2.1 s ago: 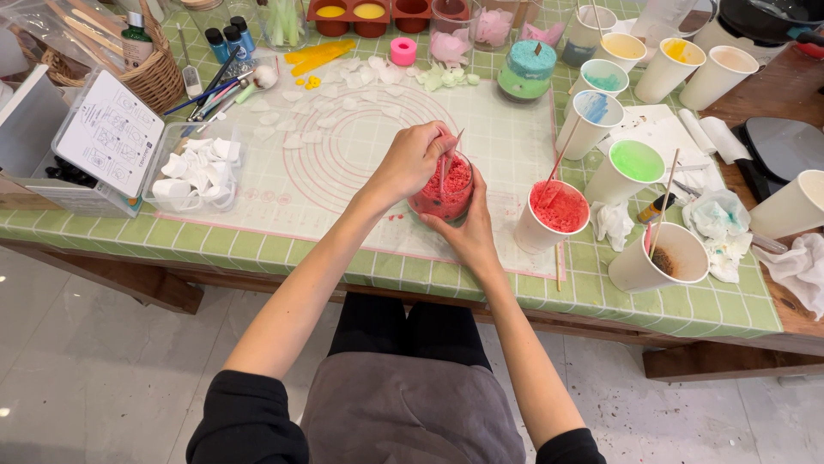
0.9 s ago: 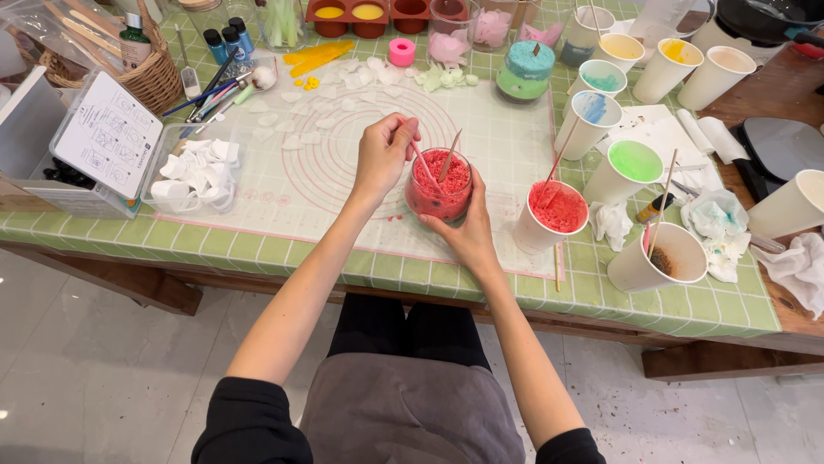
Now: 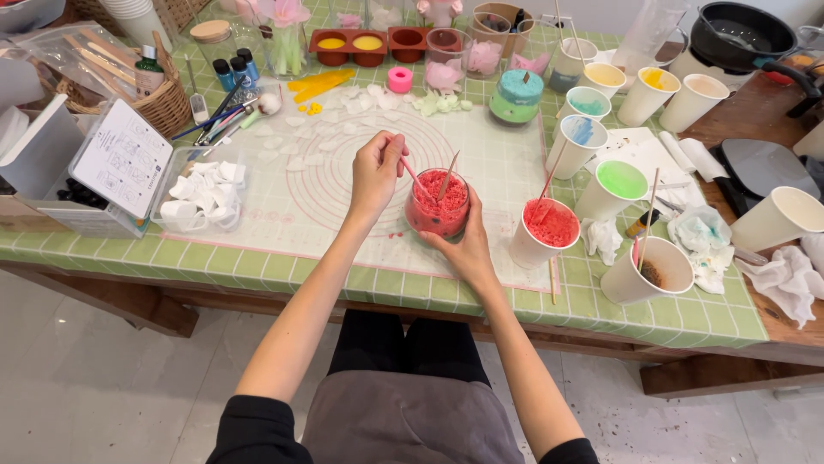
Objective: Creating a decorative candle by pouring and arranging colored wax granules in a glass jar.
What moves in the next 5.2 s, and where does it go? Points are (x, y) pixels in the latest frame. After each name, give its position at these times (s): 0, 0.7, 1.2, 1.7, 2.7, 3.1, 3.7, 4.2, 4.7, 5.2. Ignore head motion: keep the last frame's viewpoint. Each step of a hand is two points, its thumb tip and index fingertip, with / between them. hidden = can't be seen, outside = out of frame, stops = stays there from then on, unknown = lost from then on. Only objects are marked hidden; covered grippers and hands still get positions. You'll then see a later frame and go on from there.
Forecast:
pink stirring tool: (413, 175) (437, 190) (437, 190) (440, 190) stops
left hand: (401, 136)/(406, 154) (435, 141)/(434, 158) (439, 144)/(435, 163) (447, 147)/(443, 164) (439, 145)/(433, 164) (439, 145)/(435, 164) (438, 148)/(434, 166) (442, 150)/(438, 168) stops

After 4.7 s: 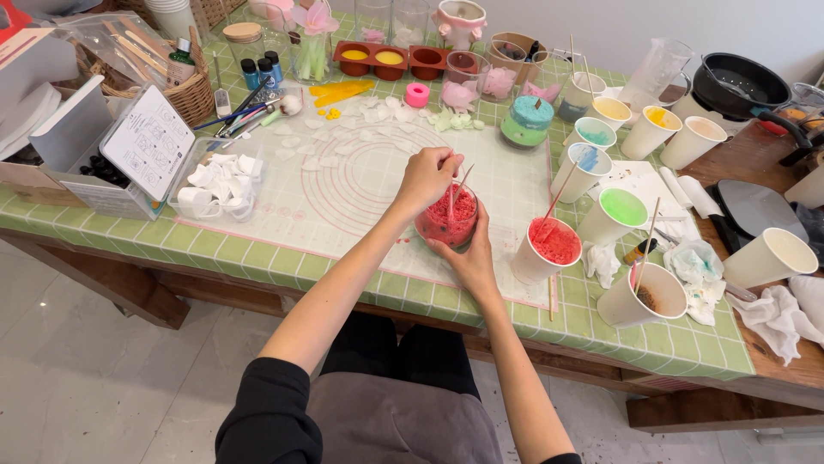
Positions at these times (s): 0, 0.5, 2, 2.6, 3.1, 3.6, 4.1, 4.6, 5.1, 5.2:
pink stirring tool: (451, 197) (452, 198) (444, 193) (428, 178) (437, 179) stops
glass jar of red wax granules: (447, 217) (447, 216) (449, 215) (449, 212) (464, 209) stops
left hand: (460, 156)/(453, 172) (462, 158)/(455, 175) (443, 150)/(441, 166) (421, 146)/(424, 162) (414, 195)/(414, 171) (394, 207)/(398, 205) (391, 215)/(409, 214) (392, 211)/(401, 214) (390, 215)/(400, 221) (390, 218)/(400, 223)
right hand: (427, 242)/(476, 196) (427, 242)/(477, 196) (429, 242)/(476, 196) (430, 240)/(479, 193) (443, 231)/(496, 197) (450, 249)/(508, 214) (462, 256)/(473, 224) (463, 261)/(473, 234) stops

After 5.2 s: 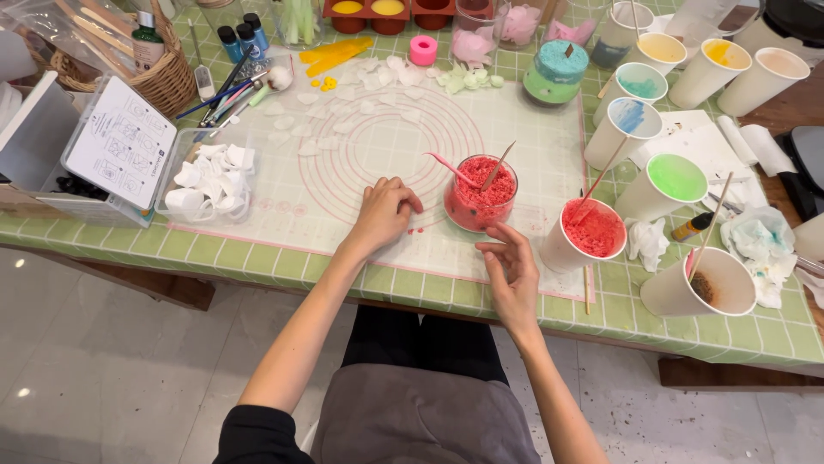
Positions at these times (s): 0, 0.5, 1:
left hand: (405, 208)/(417, 213) (411, 230)/(419, 231) (424, 233)/(418, 228)

